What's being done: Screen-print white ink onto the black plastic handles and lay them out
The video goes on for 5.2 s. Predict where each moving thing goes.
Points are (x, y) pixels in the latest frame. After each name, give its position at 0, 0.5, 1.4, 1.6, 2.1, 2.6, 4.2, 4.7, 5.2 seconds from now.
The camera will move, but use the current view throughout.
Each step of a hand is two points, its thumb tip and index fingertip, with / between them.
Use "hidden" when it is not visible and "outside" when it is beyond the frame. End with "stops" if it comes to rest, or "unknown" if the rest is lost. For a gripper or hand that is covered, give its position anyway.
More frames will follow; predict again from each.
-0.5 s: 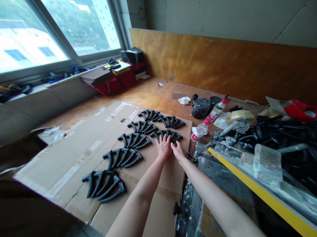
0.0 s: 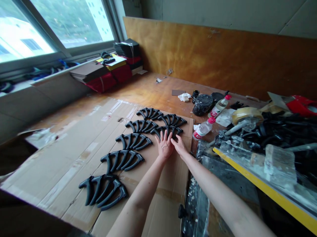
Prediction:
screen-printing frame with yellow edge: (275, 184) (275, 184) (208, 185) (209, 185) (211, 189) (253, 164) (225, 200) (216, 192) (219, 195)
small ink squeegee: (280, 165) (280, 165) (281, 211) outside outside outside outside outside outside
fanned bunch of black handles: (169, 130) (174, 137) stops
left hand: (172, 143)/(171, 134) (176, 180)/(173, 173) (215, 217)/(200, 191) (211, 213)/(200, 193) (218, 220)/(205, 198) (291, 212)/(272, 197) (235, 229)/(220, 204) (209, 210)/(200, 191) (216, 216)/(203, 194)
right hand: (171, 139)/(175, 135) (228, 218)/(223, 196) (254, 198)/(255, 186) (257, 227)/(251, 225) outside (293, 198)/(287, 196) (296, 217)/(279, 203) outside outside/(251, 236)

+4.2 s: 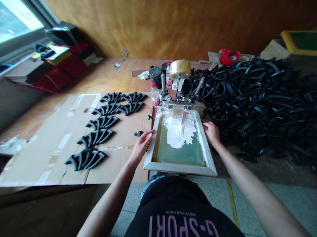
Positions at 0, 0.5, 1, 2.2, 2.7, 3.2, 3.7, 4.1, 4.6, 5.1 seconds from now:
screen-printing frame with yellow edge: (179, 138) (177, 138) (177, 138) (195, 102) (195, 102) (179, 139) (177, 138) (177, 138) (181, 130) (193, 101)
small ink squeegee: (178, 114) (180, 143) (179, 139) (178, 91) (178, 91) (178, 91) (179, 143) (178, 146) (178, 90) (178, 90)
left hand: (153, 134)/(155, 131) (156, 140)/(155, 135) (157, 140)/(155, 135) (143, 137)/(142, 142) (140, 112)/(144, 116) (150, 135)/(154, 133) (156, 142)/(154, 136) (157, 141)/(154, 137) (144, 120)/(153, 122) (172, 140)/(176, 144)
right hand: (201, 125)/(196, 122) (182, 141)/(180, 143) (178, 142)/(175, 141) (202, 140)/(195, 141) (182, 138)/(177, 137) (198, 120)/(196, 116) (181, 141)/(179, 143) (180, 144)/(177, 145) (200, 102)/(199, 100) (176, 142)/(176, 142)

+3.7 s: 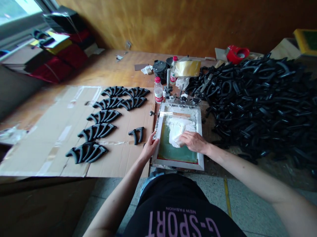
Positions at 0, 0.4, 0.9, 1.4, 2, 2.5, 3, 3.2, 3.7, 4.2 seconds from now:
screen-printing frame with yellow edge: (179, 136) (179, 135) (187, 128) (205, 99) (205, 99) (205, 99) (185, 137) (180, 135) stops
small ink squeegee: (182, 141) (181, 144) (184, 87) (184, 87) (184, 87) (184, 87) (184, 87) (184, 87) (184, 142) (178, 120)
black plastic handle: hidden hidden hidden (176, 136) (129, 136) (130, 137) stops
left hand: (158, 139)/(156, 133) (160, 138)/(156, 133) (149, 116)/(158, 119) (176, 138)/(179, 142) (136, 136)/(135, 143) (142, 103)/(150, 107) (154, 130)/(158, 129) (159, 139)/(156, 132) (159, 139)/(157, 134) (158, 137)/(156, 130)
right hand: (184, 139)/(182, 141) (183, 142)/(180, 143) (206, 100)/(205, 98) (178, 140)/(179, 140) (220, 140)/(217, 137) (198, 134)/(193, 131) (207, 126)/(203, 127) (192, 118)/(192, 109) (185, 141)/(183, 144) (179, 126)/(175, 118)

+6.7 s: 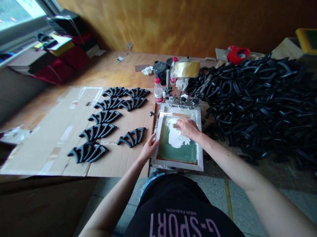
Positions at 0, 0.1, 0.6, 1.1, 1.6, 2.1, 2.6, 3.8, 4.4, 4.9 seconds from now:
screen-printing frame with yellow edge: (178, 136) (178, 136) (178, 136) (188, 124) (195, 102) stops
small ink squeegee: (179, 124) (179, 136) (180, 146) (183, 91) stops
black plastic handle: (142, 134) (142, 134) (142, 134) (142, 134) (142, 134) (138, 132) (144, 121) (142, 115) stops
black plastic handle: (137, 135) (137, 135) (137, 135) (137, 135) (137, 135) (137, 135) (139, 123) (137, 115) stops
black plastic handle: (132, 138) (132, 138) (132, 138) (132, 138) (132, 138) (132, 138) (135, 124) (132, 116) stops
black plastic handle: (125, 140) (125, 140) (125, 140) (125, 140) (125, 140) (125, 140) (130, 125) (128, 117) stops
black plastic handle: hidden hidden hidden hidden (176, 135) (113, 150) (121, 127) (120, 118) hidden hidden
left hand: (160, 141)/(156, 133) (159, 141)/(156, 134) (159, 141)/(156, 134) (143, 113)/(156, 116) (172, 138)/(176, 143) (120, 147)/(127, 153) (127, 129)/(131, 135) (127, 124)/(124, 124) unknown
right hand: (177, 128)/(176, 128) (181, 136)/(179, 137) (182, 144)/(178, 145) (207, 102)/(206, 99) (181, 139)/(182, 141) (139, 139)/(139, 137) (142, 130)/(144, 127) (202, 119)/(205, 117) (208, 113)/(211, 107) (212, 131)/(211, 125)

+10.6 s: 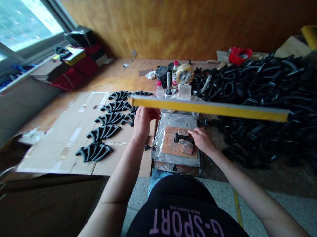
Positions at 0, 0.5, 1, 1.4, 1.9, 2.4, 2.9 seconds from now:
screen-printing frame with yellow edge: (198, 105) (180, 138) (179, 138) (179, 138) (182, 139) (197, 98) (197, 98)
small ink squeegee: (184, 92) (179, 121) (180, 134) (181, 136) (186, 88) stops
black plastic handle: (184, 138) hidden hidden hidden hidden (182, 137) (136, 138)
left hand: (142, 101)/(155, 104) (161, 141)/(158, 135) (160, 141)/(159, 136) (160, 140)/(159, 136) (154, 134)/(157, 131) (153, 111)/(162, 113) (142, 136)/(141, 141)
right hand: (194, 134)/(190, 132) (180, 124)/(180, 120) (183, 136)/(181, 137) (186, 138)/(182, 140) (190, 111)/(190, 101) (186, 138)/(188, 139) (220, 131)/(222, 129)

